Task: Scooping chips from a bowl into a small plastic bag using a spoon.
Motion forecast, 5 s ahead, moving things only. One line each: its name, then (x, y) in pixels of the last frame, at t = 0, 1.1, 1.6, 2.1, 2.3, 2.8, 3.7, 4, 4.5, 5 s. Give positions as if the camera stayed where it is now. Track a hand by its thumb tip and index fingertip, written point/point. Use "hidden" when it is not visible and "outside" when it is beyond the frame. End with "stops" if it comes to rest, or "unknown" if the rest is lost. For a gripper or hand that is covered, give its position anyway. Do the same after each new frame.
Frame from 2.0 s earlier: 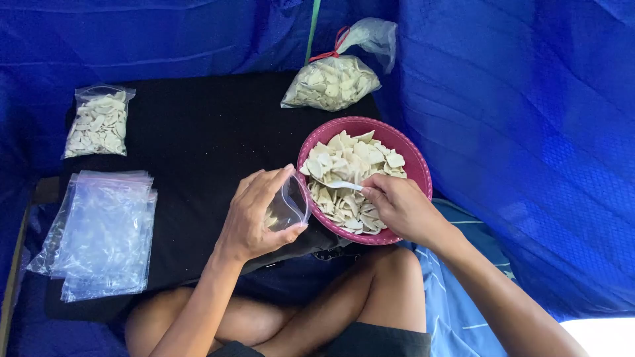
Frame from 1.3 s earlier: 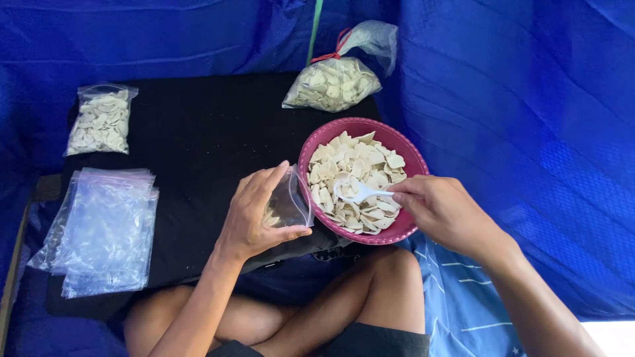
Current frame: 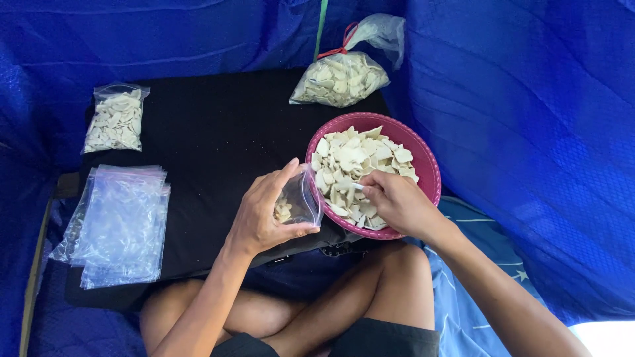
small clear zip bag with chips: (299, 200) (296, 198) (287, 191) (244, 197) (216, 180) (241, 175) (207, 193) (204, 190) (218, 205) (236, 202)
left hand: (318, 229)/(295, 159) (318, 224)/(292, 156) (313, 214)/(277, 150) (260, 218)/(217, 166) (236, 203)/(226, 184) (196, 219)/(179, 199) (171, 191)/(146, 184) (163, 187)/(148, 173) (172, 186)/(178, 175) (198, 181)/(208, 172)
right hand: (368, 192)/(364, 195) (384, 188)/(372, 186) (369, 184)/(372, 160) (245, 174)/(244, 186) (243, 164)/(213, 132) (231, 196)/(238, 155) (245, 189)/(243, 190) (247, 187)/(247, 192) (254, 194)/(243, 183) (271, 198)/(280, 155)

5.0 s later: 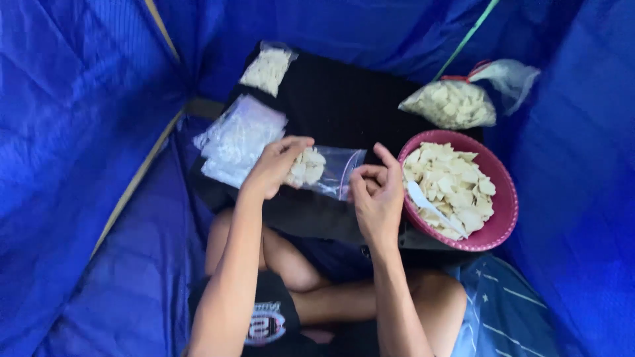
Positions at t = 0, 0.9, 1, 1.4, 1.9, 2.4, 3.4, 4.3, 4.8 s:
white plastic spoon: (433, 209) (477, 184) (471, 156) (481, 209) (459, 212) (441, 215) (452, 213) (451, 189) (427, 157)
small clear zip bag with chips: (324, 171) (361, 171) (361, 171) (362, 179) (367, 186) (365, 181) (368, 177) (370, 173) (370, 169)
left hand: (304, 142)/(312, 140) (349, 143)/(360, 142) (350, 143)/(361, 143) (350, 146)/(361, 146) (356, 152)/(366, 153) (351, 148)/(363, 149) (349, 145)/(362, 144) (349, 146)/(361, 143) (352, 149)/(359, 142)
right hand: (355, 178)/(379, 148) (499, 192)/(493, 191) (504, 161)/(486, 171) (522, 217)/(501, 217) (456, 232)/(446, 239) (453, 225)/(435, 228) (472, 224)/(466, 233) (483, 201)/(463, 201) (450, 173)/(446, 181)

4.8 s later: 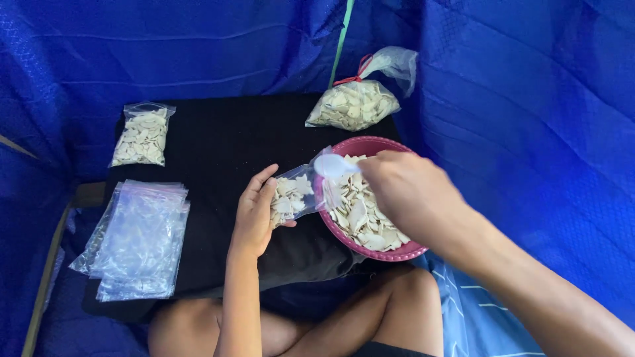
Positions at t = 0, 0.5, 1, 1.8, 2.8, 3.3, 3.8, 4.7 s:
white plastic spoon: (347, 168) (360, 187) (370, 203) (407, 198) (400, 205) (397, 202) (389, 181) (359, 162)
left hand: (273, 180)/(277, 167) (272, 180)/(275, 165) (264, 179)/(265, 162) (265, 179)/(269, 163) (266, 178)/(270, 162) (266, 177)/(269, 163) (266, 179)/(269, 163) (261, 176)/(260, 158)
right hand: (374, 177)/(373, 184) (386, 215)/(385, 219) (382, 208)/(370, 214) (425, 203)/(421, 211) (420, 208)/(415, 212) (417, 205)/(412, 208) (413, 184)/(404, 186) (384, 166)/(383, 167)

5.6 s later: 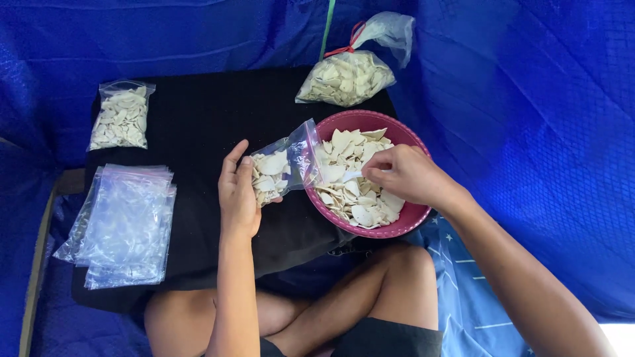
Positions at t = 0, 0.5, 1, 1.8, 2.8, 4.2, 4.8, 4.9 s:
white plastic spoon: (354, 175) (372, 156) (325, 151) (363, 136) (336, 184) stops
small clear zip bag with chips: (285, 167) (284, 165) (285, 167) (276, 161) (207, 184) (193, 208) (217, 250) (215, 237)
left hand: (248, 159)/(245, 141) (245, 159)/(244, 139) (246, 160)/(245, 142) (242, 160)/(236, 140) (230, 200)/(214, 194) (189, 232)/(181, 216) (203, 265)/(199, 217) (187, 237)/(179, 203)
right hand: (371, 176)/(365, 178) (394, 161)/(387, 160) (340, 152)/(338, 154) (391, 137)/(388, 132) (256, 173)/(245, 135) (225, 213)/(243, 159) (263, 240)/(227, 246) (252, 244)/(213, 209)

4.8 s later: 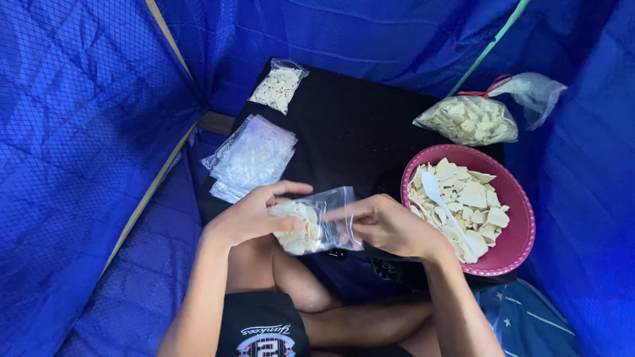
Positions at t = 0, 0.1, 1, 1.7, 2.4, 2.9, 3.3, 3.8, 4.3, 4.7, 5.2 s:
white plastic spoon: (446, 209) (446, 209) hidden (481, 214) (465, 224) (475, 219) (515, 203) (482, 232) (470, 228) (461, 226) (474, 223)
small clear zip bag with chips: (316, 221) (319, 210) (380, 191) (376, 188) (379, 188) (376, 190) stops
left hand: (301, 227)/(309, 190) (298, 199)/(299, 172) (360, 165)/(357, 153) (359, 161)/(360, 150) (361, 162)/(365, 151) (356, 165)/(360, 153) (363, 165)/(366, 153) (362, 166)/(366, 154) (365, 168)/(369, 155) (362, 168)/(366, 155) (360, 167)/(362, 156)
right hand: (356, 231)/(328, 221) (349, 229)/(332, 186) (408, 216)/(407, 183) (503, 237)/(495, 227) (471, 234)/(459, 236) (498, 237)/(482, 232) (541, 216)/(533, 215) (527, 245)/(507, 247) (465, 243)/(462, 249) (478, 237)/(462, 236) (503, 238)/(486, 232)

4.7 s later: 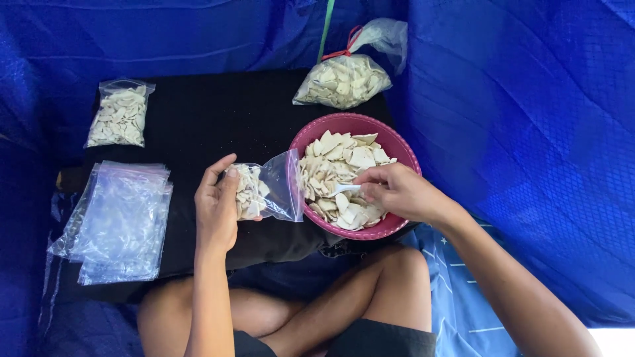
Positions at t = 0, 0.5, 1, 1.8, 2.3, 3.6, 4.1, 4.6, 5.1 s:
white plastic spoon: (348, 188) (357, 182) (342, 177) (302, 156) (360, 159) hidden (356, 185) (359, 173) (332, 166)
left hand: (235, 171)/(237, 155) (234, 171)/(235, 156) (236, 170)/(239, 157) (236, 170)/(230, 154) (233, 169)/(226, 153) stops
right hand: (369, 191)/(357, 195) (385, 184)/(373, 184) (373, 180)/(357, 176) (325, 156)/(330, 165) (391, 159)/(389, 160) (368, 198)/(357, 203) (376, 188)/(362, 190) (389, 179)/(375, 179) (361, 169)/(347, 170)

